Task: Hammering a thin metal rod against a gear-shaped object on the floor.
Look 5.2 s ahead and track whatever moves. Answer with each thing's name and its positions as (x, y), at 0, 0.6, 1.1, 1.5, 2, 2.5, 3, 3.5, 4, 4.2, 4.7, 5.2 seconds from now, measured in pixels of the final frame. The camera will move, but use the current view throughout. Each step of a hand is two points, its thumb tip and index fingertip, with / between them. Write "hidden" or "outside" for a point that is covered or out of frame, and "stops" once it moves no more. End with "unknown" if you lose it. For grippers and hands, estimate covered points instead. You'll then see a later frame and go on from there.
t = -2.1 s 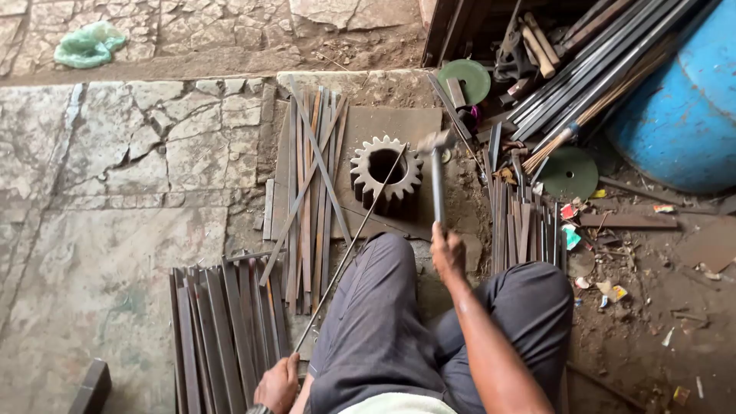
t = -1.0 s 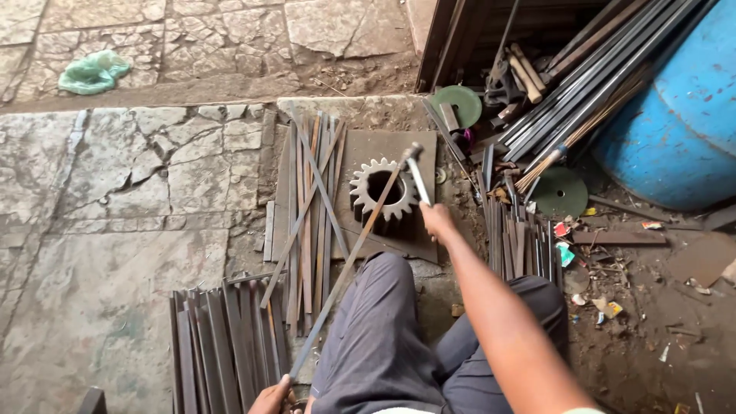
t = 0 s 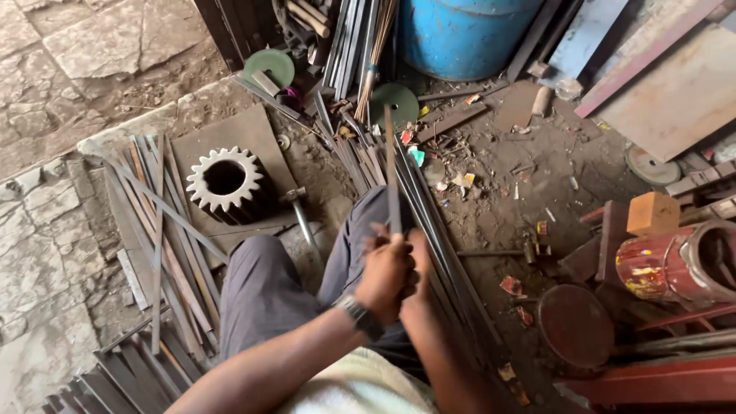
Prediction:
thin flat metal strip: (169, 209) (169, 209) (169, 209) (169, 209) (169, 209) (169, 209) (169, 209) (169, 209) (103, 244) (89, 259) (109, 268) (191, 297)
left hand: (403, 233)/(412, 248) (336, 292)/(350, 253) (163, 408)/(177, 403) outside outside (248, 348)/(246, 352) (230, 304)/(227, 307) (230, 285)/(214, 287) (191, 301)/(199, 311) (177, 313)/(183, 322) (160, 304)/(173, 315) (203, 334)/(220, 355)
right hand: (395, 243)/(373, 237) (452, 302)/(456, 284) (462, 269)/(475, 263) (298, 210)/(299, 205) (275, 255)/(284, 243) (297, 247)/(306, 248) (288, 258)/(283, 259) (308, 274)/(318, 285) (311, 281)/(321, 288) (309, 274)/(320, 281) (315, 303)/(324, 299) (326, 305)/(329, 303)

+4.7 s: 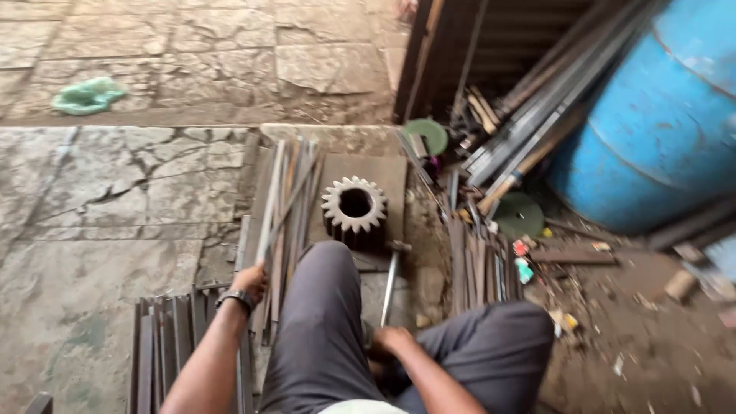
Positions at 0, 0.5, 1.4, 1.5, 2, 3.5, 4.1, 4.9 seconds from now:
metal-handled hammer: (391, 282) (391, 282) (391, 282) (391, 282) (392, 279) (395, 233) (396, 254) (389, 218)
thin flat metal strip: (270, 213) (314, 279) (340, 252) (348, 237) (366, 157) (324, 187) (360, 156) (351, 162)
left hand: (262, 260)/(266, 274) (280, 300)/(279, 326) (313, 270)/(322, 277) (331, 249)/(340, 253) (362, 179)/(382, 185) (312, 320)/(314, 320) (359, 175)/(372, 180) (339, 254)/(338, 271)
right hand: (369, 328)/(377, 330) (375, 336)/(378, 337) (395, 289)/(403, 285) (395, 291)/(397, 287) (379, 321)/(389, 319) (398, 265)/(408, 245) (393, 268)/(403, 247) (400, 245)/(408, 232)

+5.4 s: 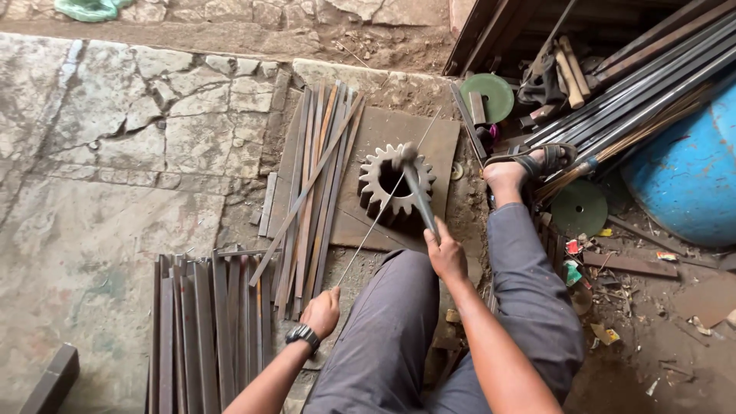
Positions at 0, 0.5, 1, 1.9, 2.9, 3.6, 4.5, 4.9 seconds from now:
metal-handled hammer: (419, 195) (436, 225) (437, 244) (437, 211) (430, 223) (436, 198) (438, 235) (430, 213)
thin flat metal strip: (386, 204) (397, 203) (422, 177) (378, 210) (409, 168) (354, 258) (428, 172) (420, 174)
left hand: (336, 285)/(333, 300) (380, 225)/(404, 245) (417, 193)/(442, 201) (329, 297)/(326, 308) (402, 178)/(413, 206) (289, 371)/(289, 393) (431, 187)/(433, 210) (410, 195)/(418, 217)
right hand: (429, 228)/(439, 213) (439, 258)/(447, 254) (433, 259)/(440, 254) (440, 252)/(451, 234) (432, 255)/(438, 263) (441, 233)/(452, 215) (436, 244)/(440, 238) (432, 246)/(437, 238)

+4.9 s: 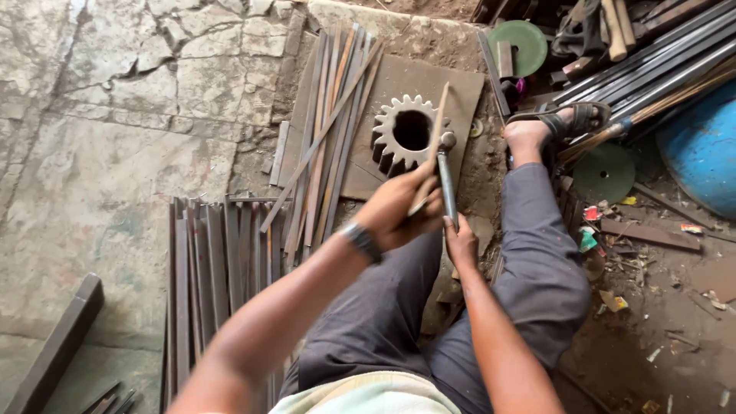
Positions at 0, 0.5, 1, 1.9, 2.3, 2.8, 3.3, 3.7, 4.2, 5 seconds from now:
metal-handled hammer: (446, 184) (466, 172) (447, 177) (448, 188) (454, 186) (453, 179) (484, 107) (461, 101) (445, 98) (448, 161)
thin flat metal strip: (436, 138) (414, 156) (408, 148) (448, 105) (407, 133) (374, 155) (361, 198) (365, 199) (364, 204) (374, 190)
left hand: (423, 161)/(430, 184) (360, 237)/(358, 257) (373, 213)/(372, 234) (456, 131)/(461, 139) (372, 119)/(377, 121) (319, 233)/(314, 244) (301, 285)/(298, 295) (309, 290)/(312, 308) (303, 292)/(303, 309) (322, 268)/(321, 285)
right hand: (445, 219)/(452, 210) (462, 219)/(475, 201) (451, 212)/(459, 202) (449, 219)/(457, 211) (454, 220)/(462, 210) (453, 216)/(457, 209) (467, 165)/(486, 148) (455, 147)/(473, 123) (441, 146)/(457, 124) (446, 197)/(459, 178)

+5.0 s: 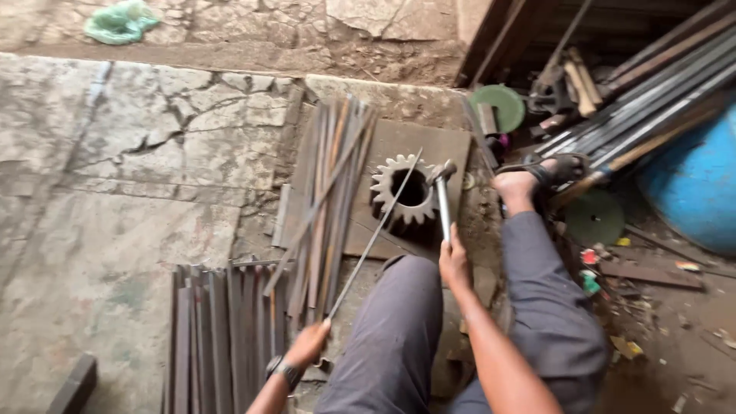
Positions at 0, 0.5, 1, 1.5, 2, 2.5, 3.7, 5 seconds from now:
metal-handled hammer: (444, 205) (439, 216) (437, 220) (449, 210) (431, 187) (439, 219) (450, 215) (438, 233)
thin flat metal strip: (375, 236) (422, 169) (398, 206) (374, 242) (368, 263) (387, 222) (361, 247) (373, 220)
left hand: (328, 318)/(328, 335) (420, 169)/(432, 181) (389, 224)/(394, 240) (323, 340)/(325, 363) (318, 363)/(319, 379) (353, 299)/(360, 295) (302, 346)/(301, 373) (325, 313)/(320, 325)
right hand: (445, 239)/(456, 220) (439, 251)/(449, 230) (438, 257)/(452, 238) (452, 254)/(465, 232) (437, 227)/(449, 209) (445, 258)/(454, 242) (447, 256)/(461, 240) (431, 267)/(442, 272)

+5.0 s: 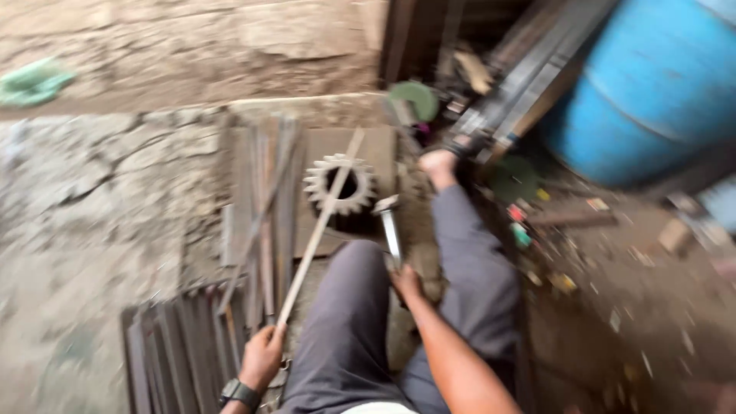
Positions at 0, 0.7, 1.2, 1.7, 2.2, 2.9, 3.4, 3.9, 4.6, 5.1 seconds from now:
metal-handled hammer: (391, 233) (417, 251) (417, 251) (430, 268) (435, 250) (398, 233) (398, 244) (392, 219) (383, 189) (396, 224)
thin flat metal strip: (320, 228) (571, 253) hidden hidden hidden hidden hidden hidden hidden hidden
thin flat metal strip: (261, 219) (261, 219) (261, 219) (236, 184) (280, 205) (367, 145) (365, 141) (331, 168) (329, 176) (338, 141)
left hand: (283, 326)/(282, 340) (347, 277)/(341, 270) (241, 294)/(225, 278) (243, 280)/(243, 286) (291, 300)/(298, 309) (369, 163)/(396, 171) (372, 163)/(388, 160) (339, 250)/(343, 259) (316, 275)/(317, 292) (352, 153)/(362, 166)
right hand: (390, 267)/(402, 270) (530, 333)/(524, 319) (553, 333)/(548, 330) (411, 291)/(432, 287) (417, 266)/(423, 269) (401, 254)/(408, 255) (390, 258)/(399, 264) (394, 253)/(403, 269) (392, 226)/(400, 241) (398, 245)/(411, 259)

